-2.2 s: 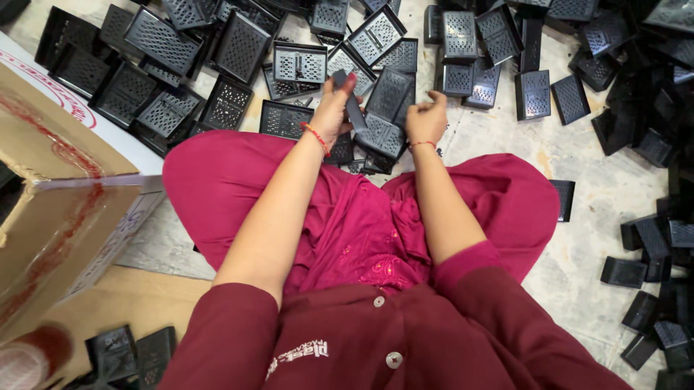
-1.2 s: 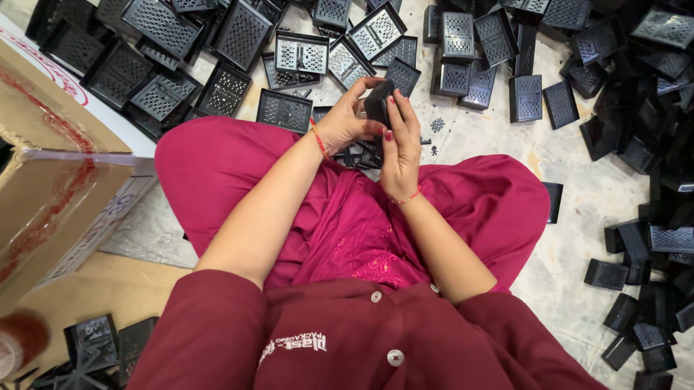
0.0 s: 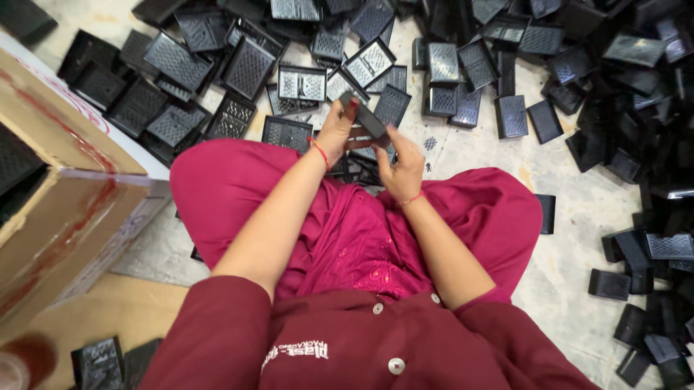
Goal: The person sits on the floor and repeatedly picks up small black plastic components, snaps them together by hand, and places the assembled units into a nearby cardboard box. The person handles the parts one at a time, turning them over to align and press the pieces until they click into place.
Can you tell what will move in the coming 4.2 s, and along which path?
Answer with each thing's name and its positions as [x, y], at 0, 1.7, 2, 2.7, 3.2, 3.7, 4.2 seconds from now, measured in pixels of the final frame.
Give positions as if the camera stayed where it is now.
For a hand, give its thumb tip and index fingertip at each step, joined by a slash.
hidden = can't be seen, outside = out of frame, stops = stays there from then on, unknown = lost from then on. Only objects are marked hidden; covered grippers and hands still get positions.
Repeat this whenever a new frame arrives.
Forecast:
black perforated plastic tray: [376, 150] [376, 150] [376, 150] [375, 146] [382, 115] [357, 107] [368, 128]
black perforated plastic lid: [391, 106] [391, 106] [391, 106] [391, 106] [391, 106] [391, 106] [405, 101]
left hand: [353, 98]/[356, 97] outside unknown
right hand: [380, 148]/[386, 130] [409, 139]/[404, 136] [368, 181]/[389, 172] [354, 188]/[360, 171] [388, 123]/[373, 114] [392, 116]/[408, 78] [413, 106]/[413, 94]

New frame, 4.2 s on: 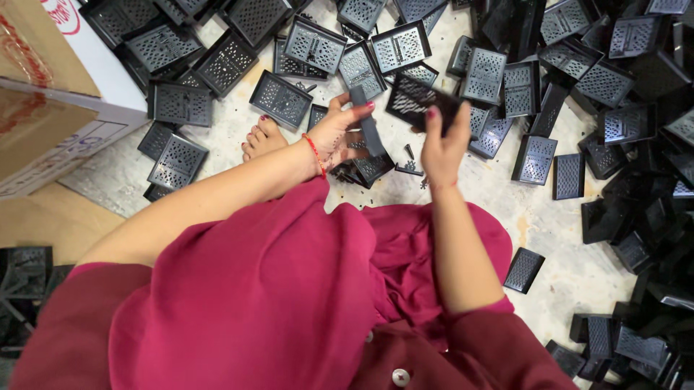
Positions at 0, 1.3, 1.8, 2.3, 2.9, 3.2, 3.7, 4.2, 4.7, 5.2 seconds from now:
black perforated plastic tray: [367, 121] [378, 131] [379, 133] [382, 132] [366, 103] [379, 128] hidden hidden hidden hidden
black perforated plastic lid: [421, 103] [388, 130] [392, 128] [391, 132] [371, 98] [382, 117] hidden hidden hidden hidden
black perforated plastic tray: [361, 71] [361, 71] [361, 71] [361, 71] [361, 71] [361, 71] [361, 71] [360, 74] [355, 84] [368, 94]
black perforated plastic lid: [418, 74] [418, 74] [418, 74] [418, 74] [418, 74] [418, 74] [409, 79] [398, 95] [396, 97] [385, 111]
left hand: [369, 108]/[360, 96] [380, 140]/[383, 89] [378, 146]/[382, 90] [379, 146]/[385, 87] [350, 88]/[357, 81] [368, 107]/[360, 106] [222, 78]/[197, 62] [338, 112]/[345, 90] [342, 98]/[348, 88] [361, 74]/[364, 59]
right hand: [429, 112]/[435, 98] [396, 154]/[392, 118] [402, 156]/[397, 118] [398, 166]/[398, 106] [391, 138]/[401, 117] [400, 135]/[406, 111] [403, 102]/[419, 76] [389, 125]/[417, 87] [418, 108]/[416, 109] [385, 149]/[392, 114]

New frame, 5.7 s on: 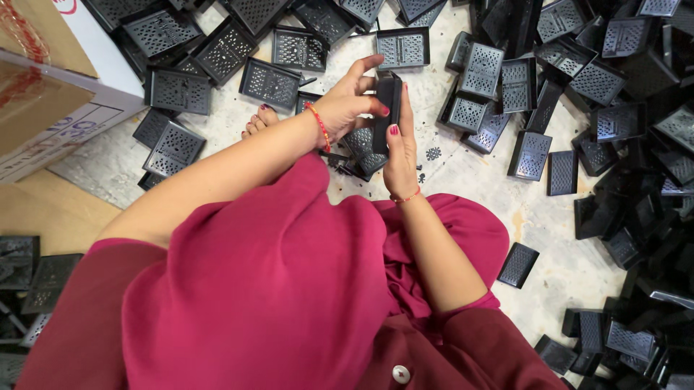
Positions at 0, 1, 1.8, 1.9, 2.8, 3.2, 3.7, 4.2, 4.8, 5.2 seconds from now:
black perforated plastic tray: [383, 113] [385, 116] [365, 97] [366, 95] hidden hidden hidden hidden hidden hidden
black perforated plastic lid: [395, 110] [395, 117] [372, 93] [373, 92] hidden hidden hidden hidden hidden hidden
black perforated plastic tray: [365, 153] [365, 153] [365, 153] [365, 153] [365, 145] [336, 137] [323, 165] [321, 166] [367, 126] [369, 126]
black perforated plastic lid: hidden hidden hidden hidden hidden hidden hidden [337, 31] [394, 117] [394, 124]
left hand: [383, 109]/[384, 61] [385, 129]/[390, 70] [348, 78]/[358, 60] [345, 78]/[353, 67] unknown
right hand: [392, 126]/[404, 88] [401, 138]/[404, 98] [389, 131]/[401, 108] [386, 131]/[402, 106] [377, 140]/[385, 138] [367, 127]/[361, 130] [321, 22]/outside [358, 40]/[355, 18] [397, 127]/[416, 91] [387, 142]/[392, 100]

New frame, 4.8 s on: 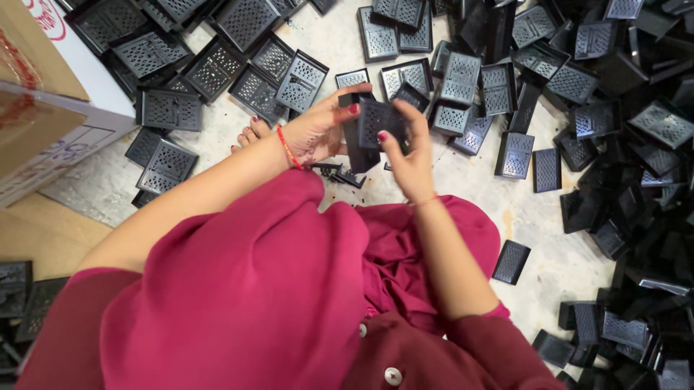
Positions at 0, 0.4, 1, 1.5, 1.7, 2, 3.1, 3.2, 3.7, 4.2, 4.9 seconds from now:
black perforated plastic tray: [356, 135] [357, 134] [367, 129] [361, 132] [356, 117] [349, 121] hidden hidden hidden hidden hidden
black perforated plastic lid: [382, 125] [382, 132] [376, 129] [370, 132] [361, 113] [354, 116] hidden hidden hidden hidden hidden
black perforated plastic tray: [412, 100] [412, 100] [412, 100] [412, 100] [412, 100] [412, 100] [334, 138] [319, 131] [307, 112] [327, 125] [342, 141]
black perforated plastic lid: hidden hidden hidden hidden hidden hidden hidden hidden [351, 102] [361, 101] [352, 140]
left hand: [353, 108]/[367, 89] [359, 112]/[375, 94] [371, 144]/[372, 94] [361, 132]/[355, 94] [343, 104]/[342, 84] [338, 108]/[334, 103] [337, 118]/[332, 116] [318, 111]/[329, 126] [279, 90]/[319, 109] [318, 111]/[322, 94] [348, 141]/[342, 108]
right hand: [385, 134]/[402, 98] [376, 149]/[378, 108] [385, 144]/[383, 112] [369, 159]/[376, 114] [373, 142]/[388, 115] [371, 147]/[378, 125] [343, 167]/[341, 163] [347, 155]/[344, 151] [398, 110]/[393, 104] [366, 115]/[375, 99] [359, 154]/[357, 121]

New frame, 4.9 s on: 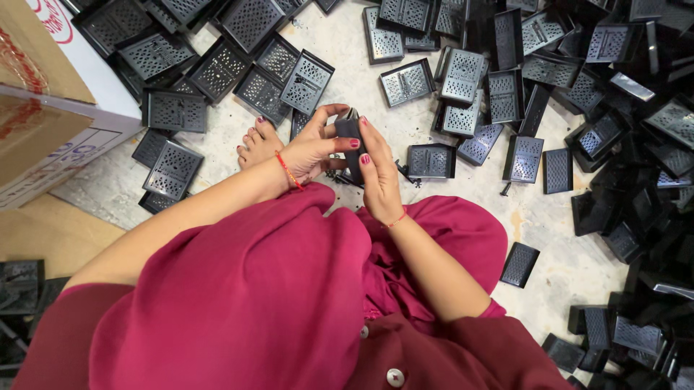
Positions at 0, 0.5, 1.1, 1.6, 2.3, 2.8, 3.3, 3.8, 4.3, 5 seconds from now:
black perforated plastic tray: [346, 146] [349, 148] [380, 144] [391, 128] [401, 80] hidden hidden hidden hidden hidden
black perforated plastic lid: [356, 144] [359, 146] [388, 136] [395, 117] [404, 66] hidden hidden hidden hidden hidden
black perforated plastic tray: hidden hidden hidden hidden hidden [424, 108] [424, 108] [363, 88] [329, 93] [305, 36]
left hand: [353, 143]/[347, 109] [353, 145]/[351, 107] [372, 118]/[348, 108] [349, 160]/[343, 124] [381, 117]/[372, 90] [268, 165]/[255, 168] [275, 153]/[258, 161] [352, 127]/[332, 72] [307, 90]/[324, 86] [276, 35]/[326, 45]
right hand: [364, 157]/[361, 123] [368, 164]/[363, 131] [388, 160]/[395, 138] [425, 129]/[409, 101] [425, 92]/[401, 95] [425, 102]/[448, 70] [421, 125]/[436, 106] [358, 137]/[368, 117] [453, 27]/[470, 3] outside

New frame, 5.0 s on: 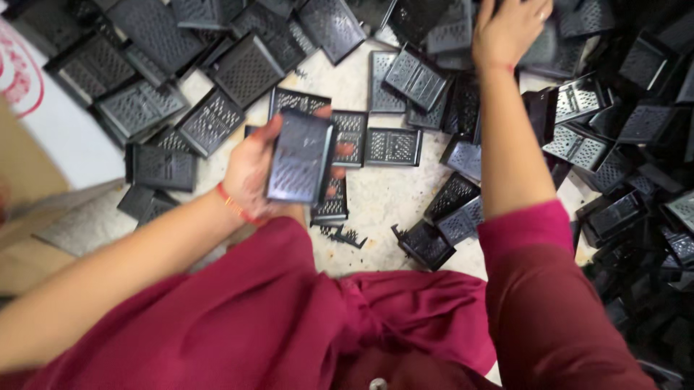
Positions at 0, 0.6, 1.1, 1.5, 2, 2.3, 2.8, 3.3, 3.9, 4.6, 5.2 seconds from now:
black perforated plastic tray: [300, 157] [359, 215] [149, 269] [110, 372] [71, 388] outside stops
black perforated plastic lid: hidden [438, 163] [386, 199] [409, 200] [416, 212] [391, 221] [396, 214] [405, 209] [376, 218] [411, 197] [376, 197]
black perforated plastic tray: [162, 168] [162, 168] [162, 168] [162, 168] [176, 135] hidden hidden hidden hidden hidden hidden
black perforated plastic tray: [160, 219] [160, 219] [160, 219] [160, 219] [160, 219] [160, 219] [186, 169] [234, 97] hidden hidden hidden
black perforated plastic lid: [137, 202] [137, 202] [137, 202] [137, 202] [137, 202] [137, 202] [137, 202] [137, 202] [209, 116] hidden hidden
left hand: [272, 112]/[329, 113] [362, 147]/[369, 126] [173, 267]/[138, 239] [117, 333]/[108, 318] [238, 136]/[146, 108] unknown
right hand: outside [429, 179]/[438, 167] [393, 213]/[404, 173] [425, 200]/[417, 175] [430, 217]/[392, 186] [391, 222]/[367, 213] [397, 210]/[373, 205] [409, 204]/[385, 197] [370, 220]/[363, 205] [420, 197]/[426, 154] [360, 207]/[386, 176]

